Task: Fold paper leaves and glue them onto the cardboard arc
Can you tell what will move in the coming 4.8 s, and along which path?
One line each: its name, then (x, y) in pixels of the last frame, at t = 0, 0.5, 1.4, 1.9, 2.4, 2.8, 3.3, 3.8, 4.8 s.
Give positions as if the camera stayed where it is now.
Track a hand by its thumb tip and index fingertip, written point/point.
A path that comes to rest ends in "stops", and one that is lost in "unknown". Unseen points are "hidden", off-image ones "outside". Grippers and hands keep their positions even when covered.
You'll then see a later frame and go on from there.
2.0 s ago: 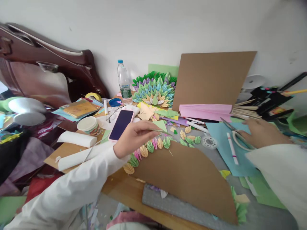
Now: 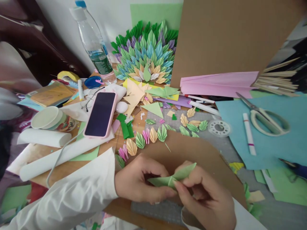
light green paper piece: (173, 179) (175, 177) (177, 190) (174, 185) (172, 197) (175, 195) (172, 198) (173, 195) (175, 187)
left hand: (176, 195)/(163, 199) (179, 190)/(167, 196) (182, 210)/(162, 218) (171, 200)/(153, 215) (174, 193)/(170, 222) (175, 199)/(164, 218) (173, 199)/(170, 222) (170, 203)/(157, 217) (175, 194)/(172, 215)
right hand: (176, 183)/(186, 195) (179, 181)/(190, 164) (175, 195)/(172, 202) (182, 200)/(185, 184) (184, 216)/(178, 208) (181, 202)/(183, 207) (175, 201)/(182, 208) (175, 194)/(179, 201) (174, 182)/(182, 192)

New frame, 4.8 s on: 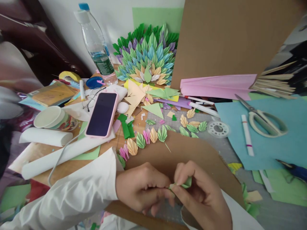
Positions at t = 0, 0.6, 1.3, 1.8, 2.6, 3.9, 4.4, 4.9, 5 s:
light green paper piece: (175, 186) (181, 187) (182, 190) (183, 189) (184, 195) (181, 189) (183, 189) (178, 182) (178, 182)
left hand: (175, 192)/(171, 213) (175, 196)/(163, 214) (170, 198)/(160, 211) (171, 198)/(162, 206) (172, 204)/(168, 217) (176, 191)/(183, 217) (173, 185)/(163, 207) (174, 194)/(177, 185) (174, 194)/(179, 188)
right hand: (174, 180)/(181, 190) (170, 188)/(171, 210) (172, 194)/(175, 190) (174, 190)/(180, 197) (174, 194)/(177, 216) (182, 185)/(192, 214) (187, 190)/(192, 194) (184, 181)/(182, 188) (185, 181)/(182, 188)

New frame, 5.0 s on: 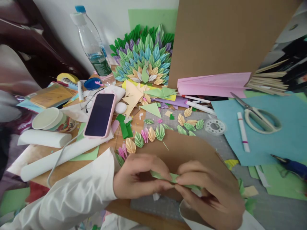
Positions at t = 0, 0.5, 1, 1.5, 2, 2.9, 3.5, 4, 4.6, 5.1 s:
light green paper piece: (174, 178) (174, 182) (173, 191) (169, 186) (169, 189) (171, 189) (182, 200) (180, 192) (174, 190) (178, 194)
left hand: (170, 190)/(175, 184) (170, 193)/(178, 189) (169, 204)/(175, 204) (178, 204)/(173, 187) (177, 206)/(173, 193) (175, 205)/(172, 191) (174, 212)/(170, 196) (173, 203)/(172, 192) (171, 197)/(174, 191) (170, 197)/(175, 197)
right hand: (181, 177)/(178, 184) (179, 183)/(177, 190) (176, 190)/(182, 208) (176, 190)/(178, 207) (175, 189)/(178, 207) (177, 187)/(176, 200) (174, 196)/(172, 199) (176, 191)/(176, 191) (179, 194)/(182, 210) (177, 194)/(191, 213)

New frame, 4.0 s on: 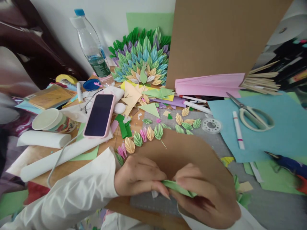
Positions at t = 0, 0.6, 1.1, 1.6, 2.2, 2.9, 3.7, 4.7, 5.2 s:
light green paper piece: (177, 187) (171, 185) (175, 189) (170, 189) (177, 184) (175, 179) (179, 183) (165, 168) (160, 164)
left hand: (170, 197)/(169, 188) (169, 192)/(172, 187) (167, 192)/(173, 192) (171, 201)/(174, 193) (166, 190)/(170, 191) (170, 185)/(169, 186) (172, 191)/(169, 189) (162, 170)/(156, 174) (168, 172)/(162, 177)
right hand: (173, 187)/(173, 185) (176, 189)/(179, 204) (174, 189)/(187, 206) (174, 190)/(192, 210) (170, 186)/(177, 178) (176, 179)/(188, 191) (173, 184)/(177, 191) (178, 170)/(173, 171) (166, 182)/(172, 181)

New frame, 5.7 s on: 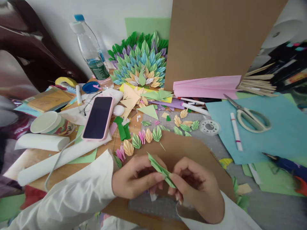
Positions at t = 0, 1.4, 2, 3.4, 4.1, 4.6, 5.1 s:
light green paper piece: (162, 171) (162, 159) (162, 171) (160, 173) (167, 173) (166, 173) (167, 170)
left hand: (165, 178)/(164, 182) (161, 160)/(159, 159) (161, 168)/(163, 167) (168, 178)/(168, 179) (166, 175)/(172, 173) (166, 177)/(171, 173) (171, 188)/(170, 183)
right hand: (169, 173)/(175, 184) (161, 182)/(164, 171) (169, 178)/(169, 173) (175, 176)/(168, 176) (174, 172)/(170, 174) (174, 170)/(169, 174) (180, 176)/(174, 172)

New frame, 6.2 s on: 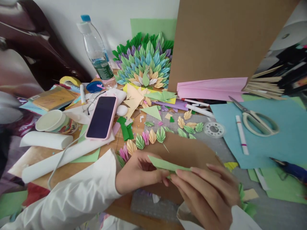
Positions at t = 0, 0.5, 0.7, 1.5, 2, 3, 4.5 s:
light green paper piece: (169, 167) (167, 171) (167, 172) (169, 167) (172, 173) (170, 174) (166, 177)
left hand: (172, 174)/(174, 180) (172, 184)/(172, 191) (174, 195)/(177, 194) (169, 174)/(176, 185) (167, 177)/(171, 186) (172, 187)/(171, 191) (170, 182)/(167, 190)
right hand: (180, 177)/(173, 177) (180, 176)/(176, 178) (183, 177)/(178, 178) (184, 170)/(179, 175) (180, 183)/(183, 172) (178, 180)/(184, 195) (173, 178)/(172, 181)

